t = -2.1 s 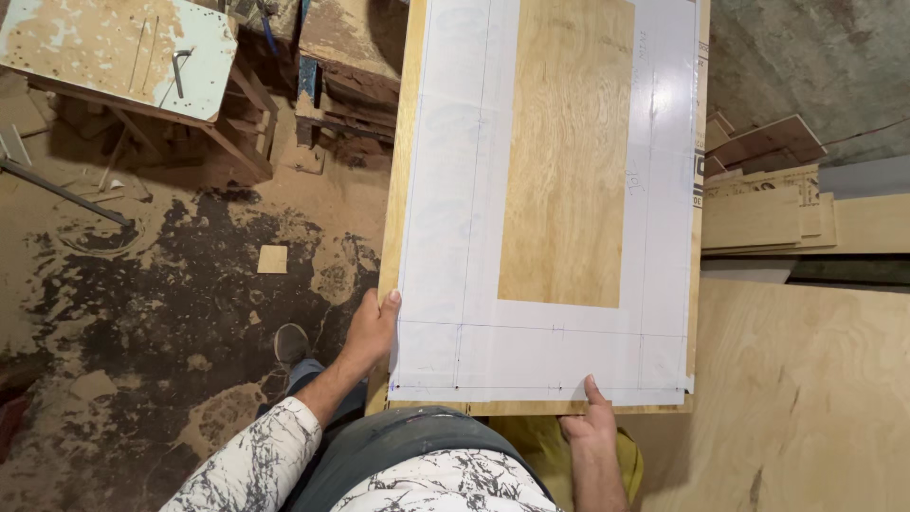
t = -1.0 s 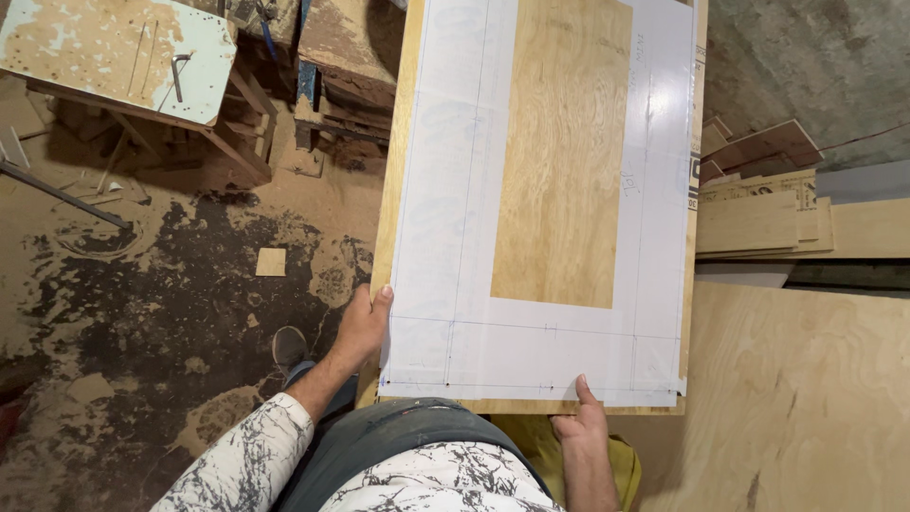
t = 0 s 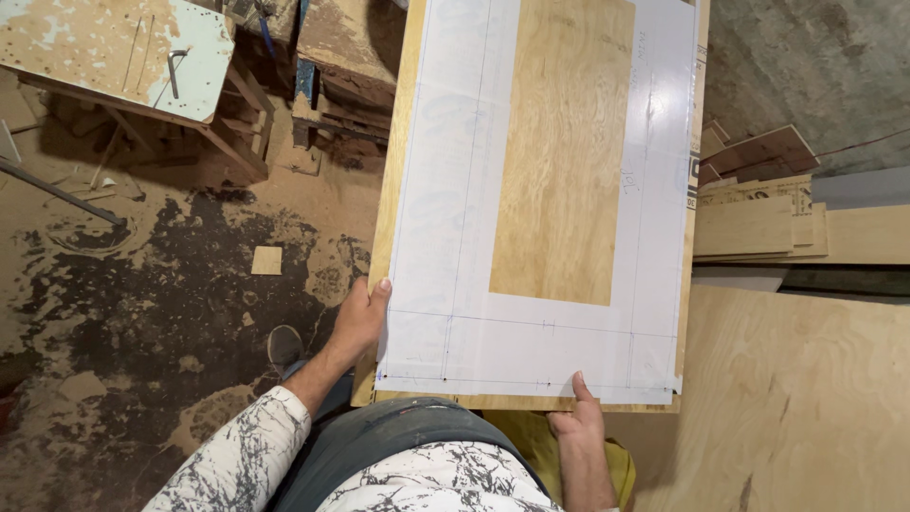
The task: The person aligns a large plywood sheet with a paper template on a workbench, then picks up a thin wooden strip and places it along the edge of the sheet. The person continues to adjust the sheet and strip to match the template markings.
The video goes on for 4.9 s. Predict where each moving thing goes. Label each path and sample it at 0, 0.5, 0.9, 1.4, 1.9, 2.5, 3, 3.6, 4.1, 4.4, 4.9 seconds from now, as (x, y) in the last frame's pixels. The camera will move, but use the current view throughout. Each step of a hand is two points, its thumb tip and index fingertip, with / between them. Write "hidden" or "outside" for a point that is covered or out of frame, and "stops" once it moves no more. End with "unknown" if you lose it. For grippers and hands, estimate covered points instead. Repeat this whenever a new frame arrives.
plywood sheet with white paper template: (550, 144) (552, 137) (552, 134) (555, 134) (555, 131) (551, 120) (551, 117) (542, 111) stops
left hand: (384, 282)/(380, 295) (385, 279)/(381, 289) (386, 277)/(383, 286) (386, 274)/(383, 286) (387, 272)/(384, 283) (383, 267)/(379, 273) (382, 262)/(379, 273) (380, 254)/(377, 264) stops
right hand: (577, 373)/(570, 372) (579, 368)/(571, 368) (580, 367)/(573, 369) (578, 365)/(571, 365) (579, 362)/(569, 364) (579, 354)/(569, 355) (576, 351)/(568, 349) (569, 341)/(558, 339) stops

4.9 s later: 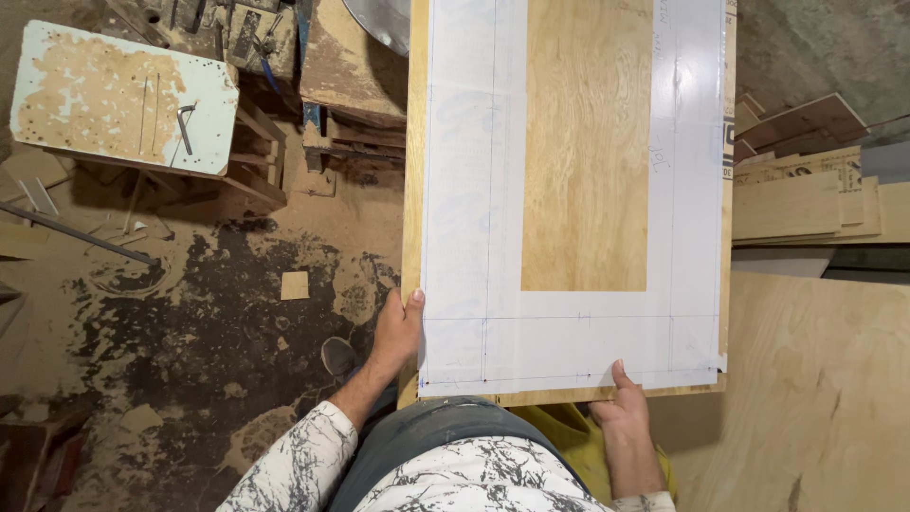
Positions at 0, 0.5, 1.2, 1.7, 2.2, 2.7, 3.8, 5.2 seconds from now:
plywood sheet with white paper template: (574, 131) (577, 129) (573, 128) (574, 128) (575, 125) (571, 117) (563, 110) (562, 103)
left hand: (418, 293)/(414, 302) (417, 289)/(413, 298) (412, 285)/(409, 295) (413, 283)/(408, 292) (413, 280)/(407, 286) (412, 276)/(408, 288) (406, 266)/(402, 278) (405, 254)/(401, 265)
right hand: (619, 363)/(614, 364) (619, 363)/(612, 362) (615, 361)/(604, 360) (617, 358)/(604, 357) (615, 355)/(605, 354) (616, 350)/(605, 349) (612, 338)/(603, 336) (611, 331)/(602, 331)

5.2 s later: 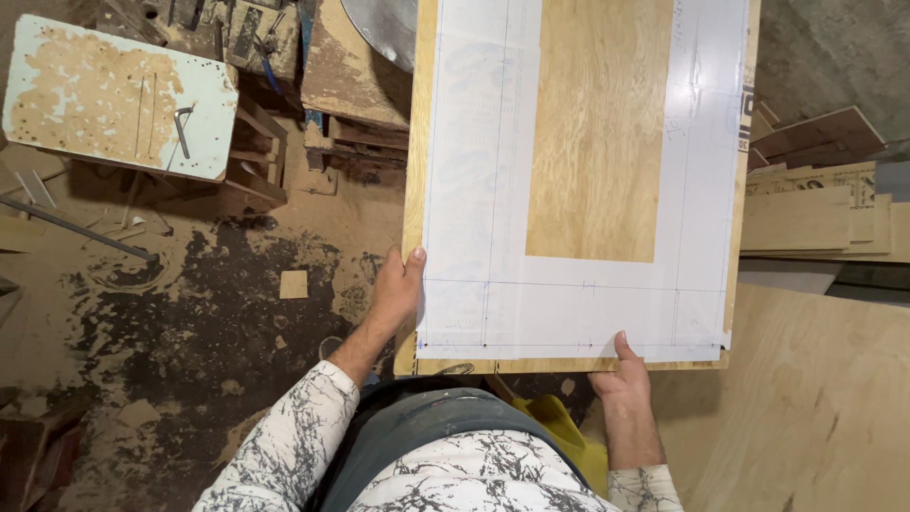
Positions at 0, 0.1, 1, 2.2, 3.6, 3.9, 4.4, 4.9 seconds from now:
right hand: (621, 333)/(611, 332) (621, 332)/(609, 331) (621, 324)/(612, 322) (625, 329)/(612, 326) (617, 319)/(610, 316) (618, 317)/(613, 312) (622, 325)/(613, 319) (625, 328)/(609, 322)

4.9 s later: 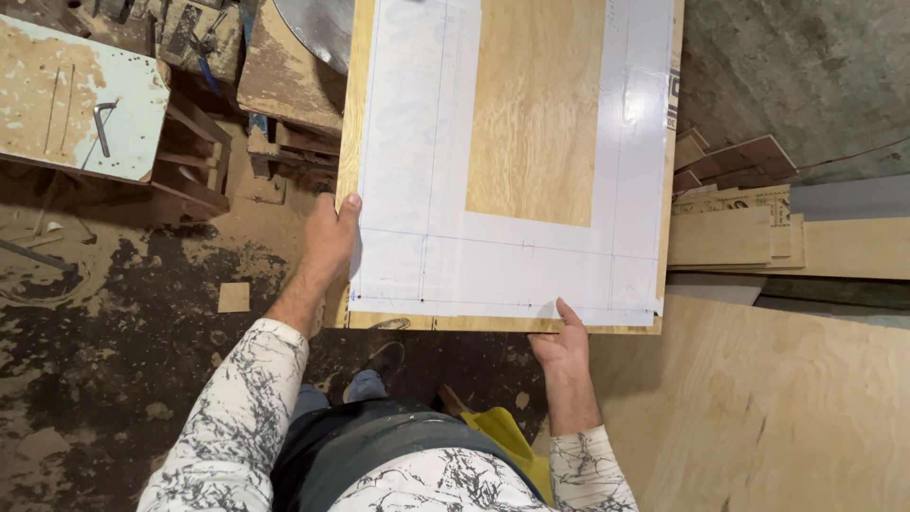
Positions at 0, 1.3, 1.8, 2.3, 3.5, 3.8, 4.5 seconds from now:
plywood sheet with white paper template: (525, 61) (504, 161) (491, 197) (462, 226) (395, 226) (335, 198) (175, 97)
left hand: (352, 197)/(347, 212) (311, 321)/(305, 335) (274, 353)/(266, 367) (225, 379)/(217, 391) outside outside outside
right hand: (561, 303)/(547, 299) (652, 427)/(630, 411) (629, 477)/(602, 454) (584, 504)/(570, 472) outside outside (331, 382)/(340, 368)

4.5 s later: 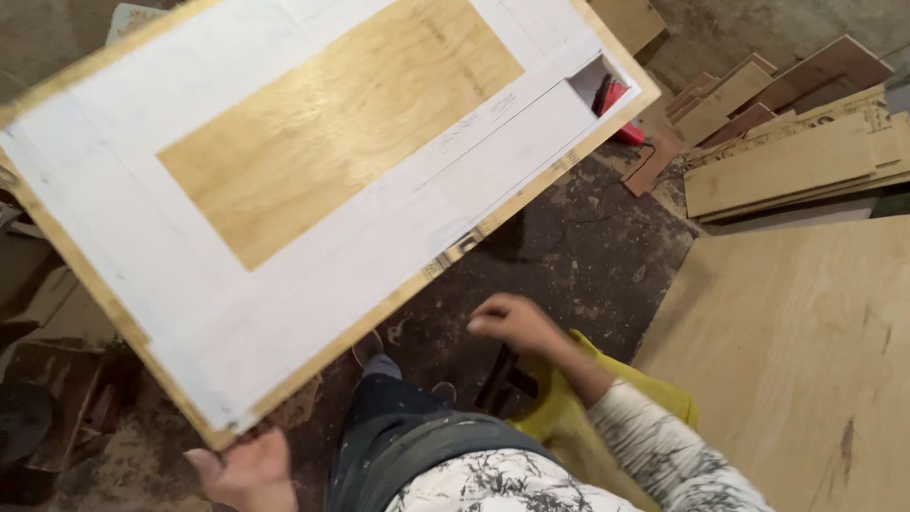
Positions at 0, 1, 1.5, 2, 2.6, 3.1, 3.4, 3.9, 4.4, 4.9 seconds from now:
plywood sheet with white paper template: (330, 119) (247, 133) (238, 132) (250, 132) (250, 136) (228, 138) (226, 130) (225, 131) (228, 128) (236, 107)
left hand: (179, 448)/(211, 416) (199, 322)/(210, 305) (226, 322)/(235, 313) (274, 317)/(258, 307) (268, 316)/(253, 301) (249, 308)/(245, 299) (223, 301)/(232, 300) (236, 308)/(242, 301) (215, 298)/(230, 298) (227, 286)/(231, 290)
right hand: (473, 330)/(476, 322) (555, 203)/(538, 226) (538, 227)/(514, 239) (555, 243)/(534, 252) (552, 240)/(530, 251) (541, 243)/(520, 260) (541, 237)/(518, 252) (538, 235)/(515, 246) (540, 234)/(518, 245) (491, 79)/(516, 39)

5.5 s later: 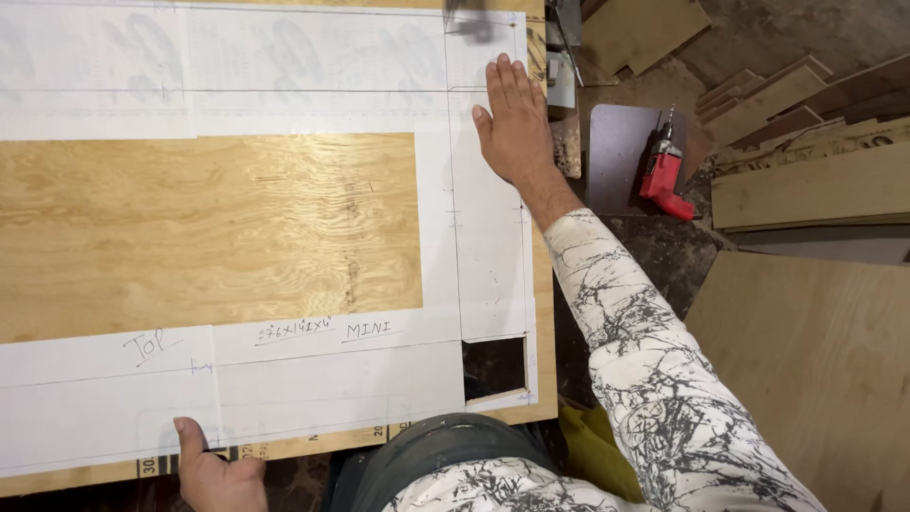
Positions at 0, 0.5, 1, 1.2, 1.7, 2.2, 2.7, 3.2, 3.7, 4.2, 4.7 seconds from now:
left hand: (206, 425)/(203, 404) (222, 417)/(211, 401) (184, 415)/(202, 395) (176, 415)/(198, 401) (180, 405)/(194, 398) (178, 404)/(194, 399) (179, 402)/(191, 401) (183, 401)/(196, 400) stops

